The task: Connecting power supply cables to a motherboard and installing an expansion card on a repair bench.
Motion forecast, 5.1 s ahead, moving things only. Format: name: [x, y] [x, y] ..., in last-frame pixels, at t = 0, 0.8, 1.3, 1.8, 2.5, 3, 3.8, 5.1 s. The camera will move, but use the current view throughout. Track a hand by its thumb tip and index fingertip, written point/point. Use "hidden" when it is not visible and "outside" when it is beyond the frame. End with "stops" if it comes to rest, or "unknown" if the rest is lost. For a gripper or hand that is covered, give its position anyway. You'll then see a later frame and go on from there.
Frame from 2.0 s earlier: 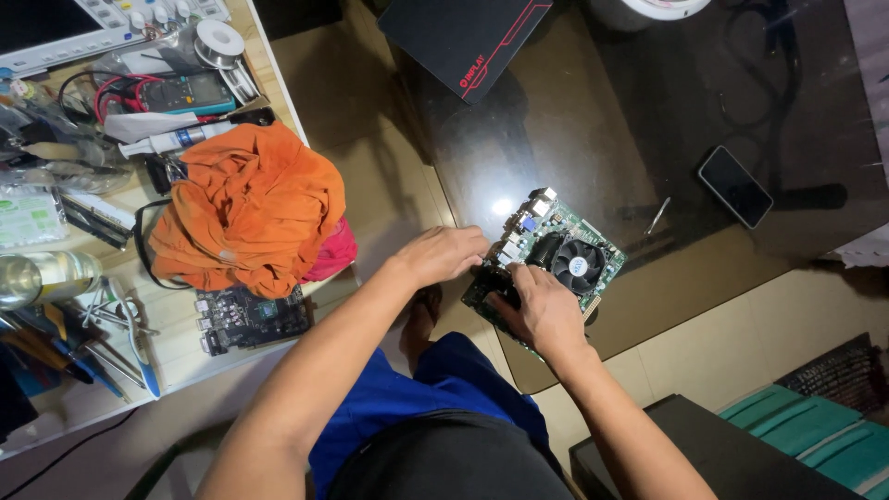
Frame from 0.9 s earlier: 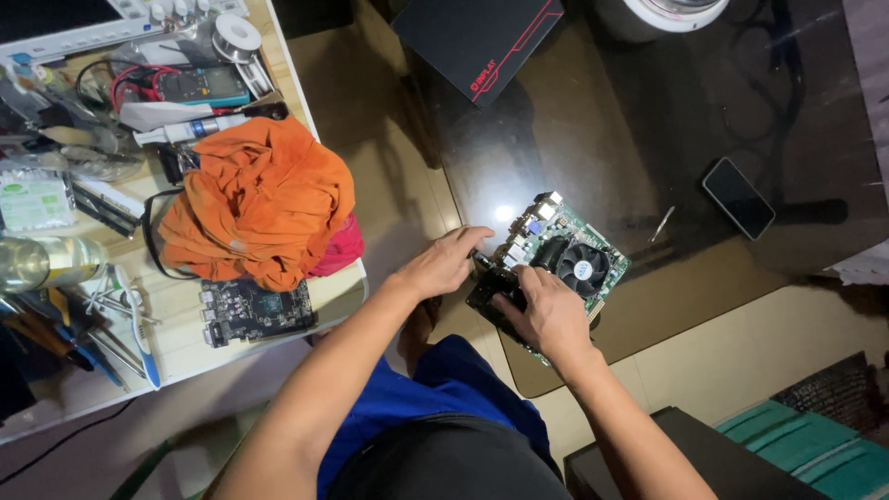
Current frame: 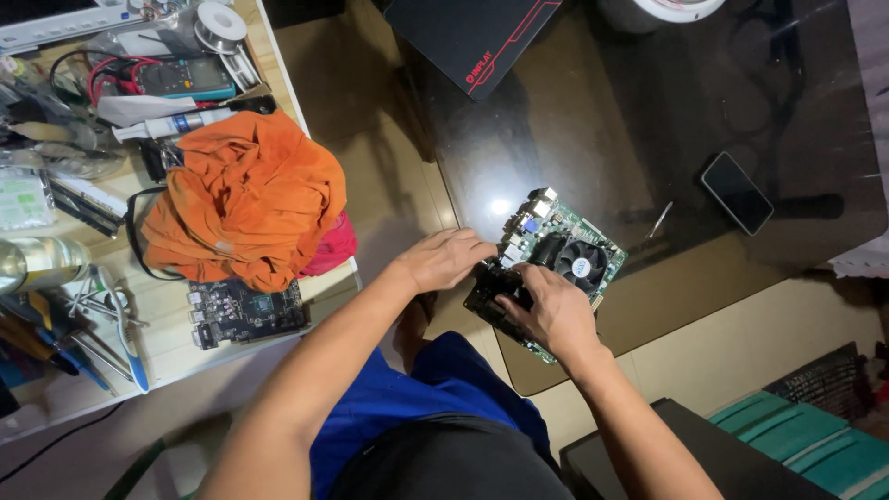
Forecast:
green motherboard with black fan: [546, 274] [550, 271] [552, 272] [559, 272] [561, 271] [572, 263] [551, 308] hidden
small black video adapter: [488, 262] [488, 268] [480, 267] [437, 291] [437, 266] [432, 234] [350, 437] outside
left hand: [476, 264]/[488, 255] [485, 270]/[486, 268] [480, 269]/[480, 267] [455, 296]/[446, 282] [455, 275]/[451, 262] [450, 241]/[440, 229] [340, 434]/[341, 409] outside
right hand: [503, 301]/[516, 269] [499, 304]/[513, 274] [499, 308]/[513, 275] [557, 322]/[577, 283] [561, 327]/[558, 328] [545, 319]/[544, 326] [369, 458]/[366, 434] outside

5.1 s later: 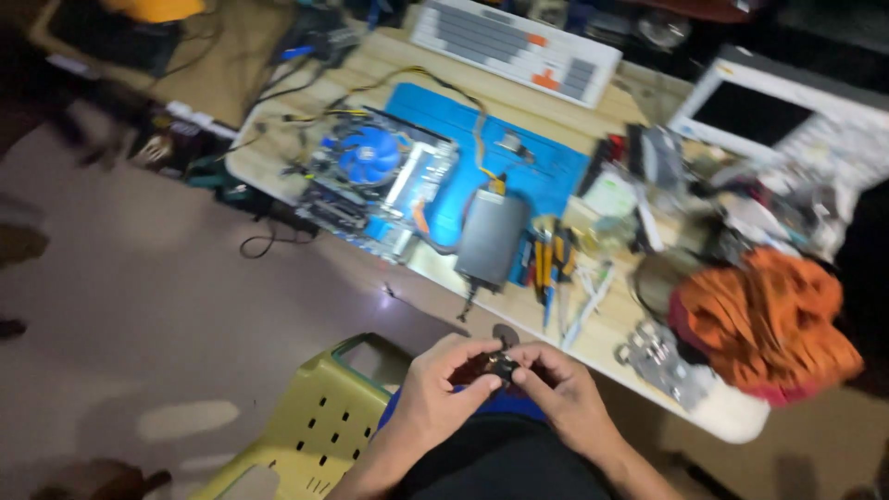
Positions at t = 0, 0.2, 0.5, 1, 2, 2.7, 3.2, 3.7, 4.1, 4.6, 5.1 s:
small black video adapter: [501, 367] [470, 345] [427, 305] [302, 263] [278, 193] [245, 153] [279, 168] [293, 169] [292, 168] [296, 170] [299, 173]
left hand: [493, 377]/[496, 343] [464, 354]/[462, 339] [411, 311]/[420, 286] [285, 260]/[294, 249] [274, 197]/[283, 190] [240, 159]/[245, 148] [275, 171]/[288, 166] [292, 176]/[300, 164] [291, 174]/[299, 162] [296, 174]/[303, 163] [300, 177]/[305, 166]
right hand: [515, 372]/[508, 367] [481, 353]/[475, 346] [451, 314]/[454, 303] [318, 275]/[321, 272] [322, 197]/[334, 194] [320, 244]/[345, 235] [357, 265]/[374, 259] [366, 197]/[383, 186] [363, 201]/[376, 194] [354, 194]/[364, 193] [358, 199]/[366, 198]

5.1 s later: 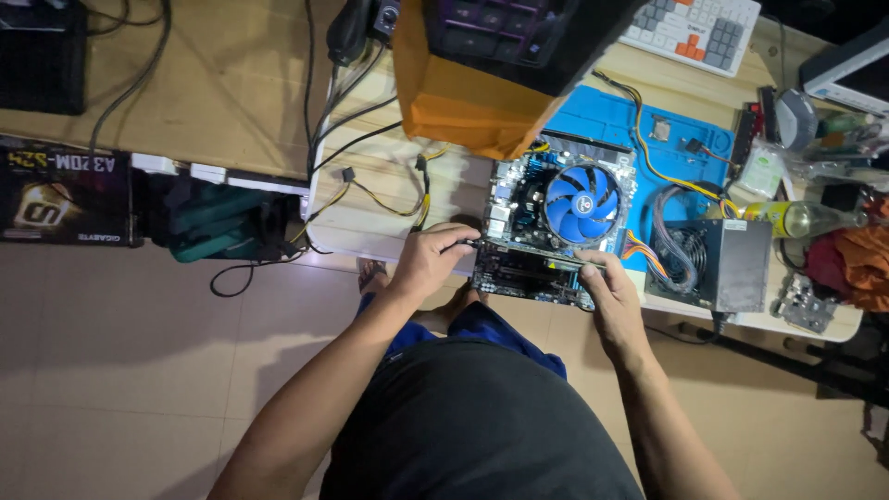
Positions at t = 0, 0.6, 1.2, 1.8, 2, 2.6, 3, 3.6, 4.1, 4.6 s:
left hand: [471, 247]/[480, 234] [473, 244]/[485, 234] [468, 247]/[478, 232] [473, 246]/[483, 234] [475, 246]/[485, 234] [466, 245]/[470, 238] [465, 252]/[473, 226] [507, 233]/[461, 209] [522, 240]/[474, 216] [517, 244]/[484, 218]
right hand: [591, 266]/[581, 257] [587, 267]/[579, 256] [581, 268]/[585, 247] [573, 263]/[570, 249] [574, 263]/[571, 250] [574, 263]/[573, 249] [582, 263]/[581, 246] [601, 260]/[600, 250] [587, 253]/[594, 244] [590, 256]/[599, 245]

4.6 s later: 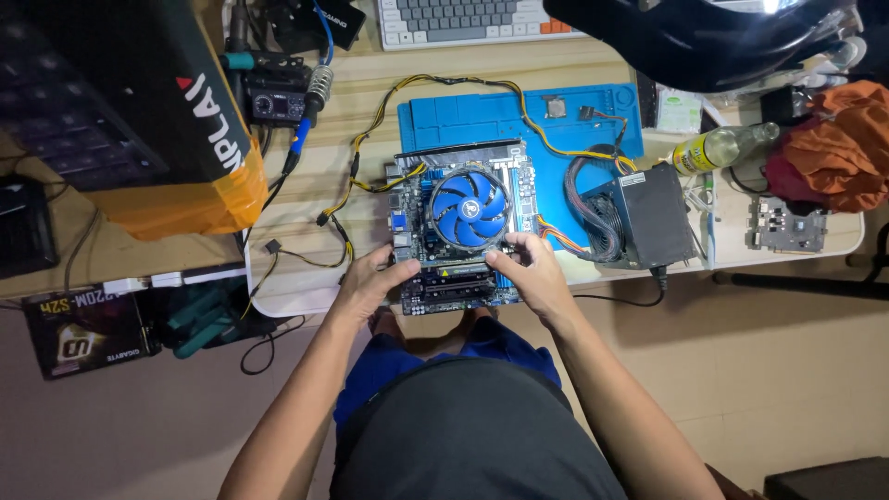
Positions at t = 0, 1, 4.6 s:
left hand: [417, 265]/[397, 247] [340, 281]/[340, 271] [114, 336]/[122, 355]
right hand: [484, 256]/[508, 240] [555, 348]/[546, 351] [418, 390]/[417, 388]

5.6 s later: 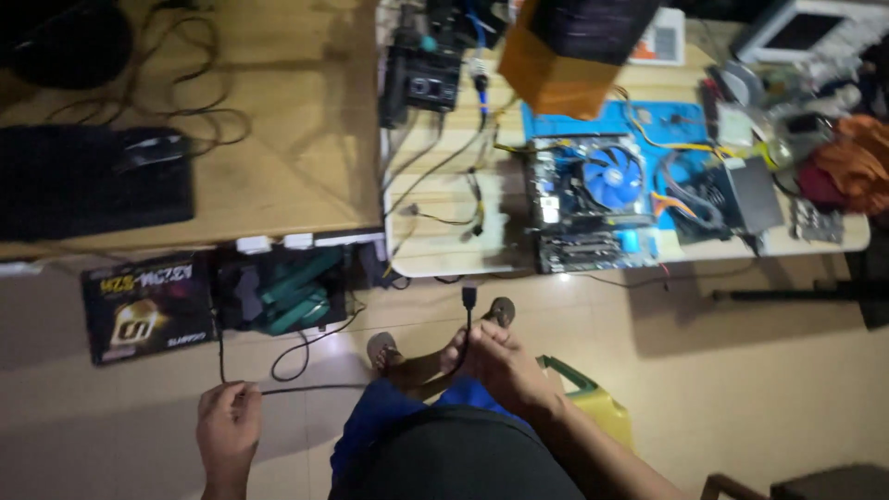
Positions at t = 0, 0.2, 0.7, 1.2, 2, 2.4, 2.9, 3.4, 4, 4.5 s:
black HDMI cable: [375, 386] [400, 387] [518, 309] [565, 305] [587, 280] [579, 283] [493, 222] [503, 214] [512, 221] [518, 219]
left hand: [254, 393]/[252, 388] [311, 359]/[310, 351] [527, 316]/[512, 315] [539, 327]/[533, 310] [571, 284]/[567, 292] [562, 294]/[558, 295] [517, 221]/[510, 228] [537, 218]/[514, 229] [539, 236]/[513, 239] [544, 235]/[517, 238]
right hand: [472, 332]/[458, 345] [495, 342]/[491, 349] [520, 336]/[518, 342] [622, 295]/[603, 291] [621, 276]/[611, 281] [609, 280]/[596, 272] [667, 221]/[665, 222] [649, 214]/[654, 216] [657, 202]/[673, 211] [645, 208]/[667, 213]

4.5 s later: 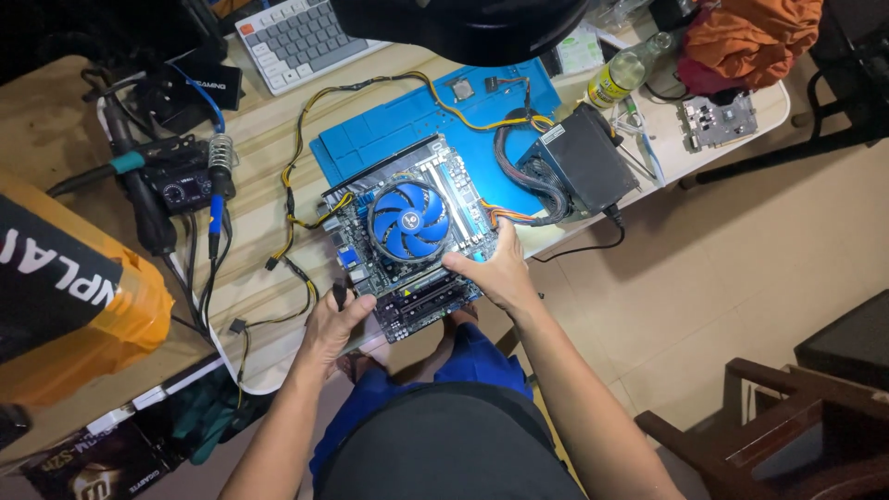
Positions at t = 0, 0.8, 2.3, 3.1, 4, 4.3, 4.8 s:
black HDMI cable: [339, 294] [338, 295] [282, 220] [299, 337] [326, 329] stops
left hand: [373, 301]/[351, 311] [370, 302]/[349, 310] [305, 217]/[294, 196] [322, 324]/[328, 318] [343, 312]/[357, 310] [351, 310]/[362, 310] [350, 310]/[363, 307]
right hand: [438, 258]/[499, 220] [437, 260]/[498, 220] [541, 380]/[545, 372] [535, 366]/[532, 364] [465, 264]/[462, 240] [469, 255]/[465, 240] [457, 254]/[456, 246]

